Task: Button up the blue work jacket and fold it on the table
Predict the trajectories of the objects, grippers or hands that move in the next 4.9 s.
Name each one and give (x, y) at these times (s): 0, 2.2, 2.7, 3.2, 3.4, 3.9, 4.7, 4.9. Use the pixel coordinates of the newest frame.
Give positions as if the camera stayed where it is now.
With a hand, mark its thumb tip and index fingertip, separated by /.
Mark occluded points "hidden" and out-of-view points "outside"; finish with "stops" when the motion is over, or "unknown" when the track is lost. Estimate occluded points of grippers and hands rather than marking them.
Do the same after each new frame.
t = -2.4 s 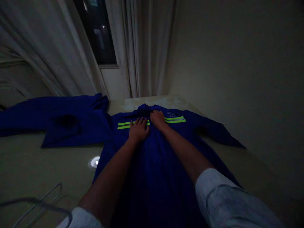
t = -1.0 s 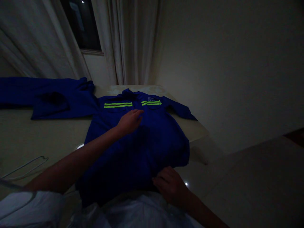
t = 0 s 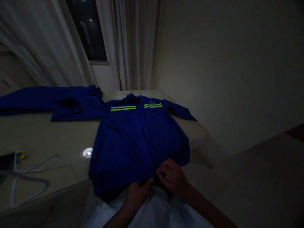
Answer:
blue work jacket with reflective stripes: (140, 137) (139, 136) (139, 127) (141, 128) (139, 130) (142, 131) stops
right hand: (158, 172)/(157, 172) (142, 107)/(142, 106) (142, 107)/(141, 106) (149, 99)/(150, 94) (147, 100)/(147, 97) (168, 92)/(168, 92) (167, 99)/(168, 94) (165, 104)/(167, 101)

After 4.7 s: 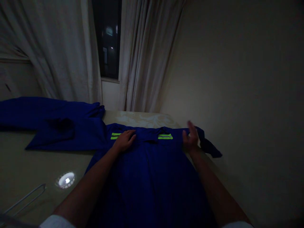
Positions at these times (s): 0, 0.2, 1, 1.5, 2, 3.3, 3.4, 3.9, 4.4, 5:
blue work jacket with reflective stripes: (147, 174) (146, 173) (146, 173) (147, 174) (145, 173) (142, 170) (143, 172) (140, 170) (138, 159) (139, 175)
right hand: (181, 132)/(181, 126) (177, 138)/(179, 134) (187, 143)/(189, 143) (194, 139)/(194, 137) (162, 148)/(162, 147) (160, 148)/(160, 142) (167, 139)/(165, 138) (171, 141)/(177, 134) (166, 126)/(171, 121) (205, 213)/(204, 195)

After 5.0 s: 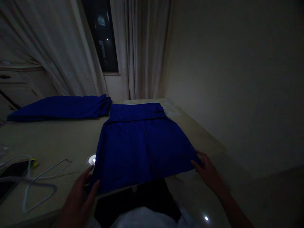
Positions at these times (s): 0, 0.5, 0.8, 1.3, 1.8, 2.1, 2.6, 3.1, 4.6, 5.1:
blue work jacket with reflective stripes: (143, 138) (141, 138) (139, 126) (153, 135) (165, 127) (169, 110) (174, 111) (174, 111) (168, 103) (168, 103)
blue work jacket with reflective stripes: (64, 107) (64, 107) (64, 107) (64, 107) (64, 107) (64, 107) (65, 107) (71, 106) (136, 119) (141, 145)
right hand: (192, 158)/(194, 150) (207, 122)/(207, 110) (170, 113)/(173, 106) (183, 120)/(179, 120) (151, 147)/(147, 136) (169, 123)/(162, 118) (179, 126)/(174, 122) (179, 124)/(175, 119) (196, 122)/(189, 123) (165, 121)/(167, 119)

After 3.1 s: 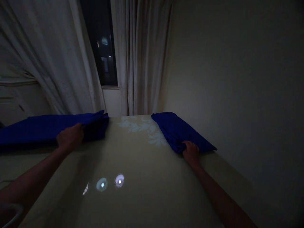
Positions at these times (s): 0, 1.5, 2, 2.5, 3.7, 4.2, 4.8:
blue work jacket with reflective stripes: (180, 132) (171, 123) stops
blue work jacket with reflective stripes: (55, 129) (133, 148) (139, 184) (145, 181) (144, 185) stops
left hand: (87, 126)/(84, 131) (64, 167)/(67, 153) outside/(90, 201) outside/(97, 207) outside/(96, 211) outside/(96, 210) outside/(95, 210)
right hand: (186, 150)/(181, 143) (215, 158)/(205, 156) (172, 152)/(173, 147) (155, 132)/(157, 130) (208, 130)/(211, 127) (146, 125)/(151, 119) (146, 145)/(143, 136)

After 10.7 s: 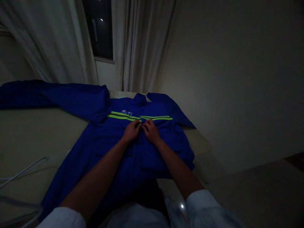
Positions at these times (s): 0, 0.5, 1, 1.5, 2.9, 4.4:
right hand: (143, 126)/(141, 126) (143, 126)/(142, 127) (142, 127)/(142, 125) (142, 127)/(141, 127) (144, 126)/(144, 127) (142, 143)/(141, 143)

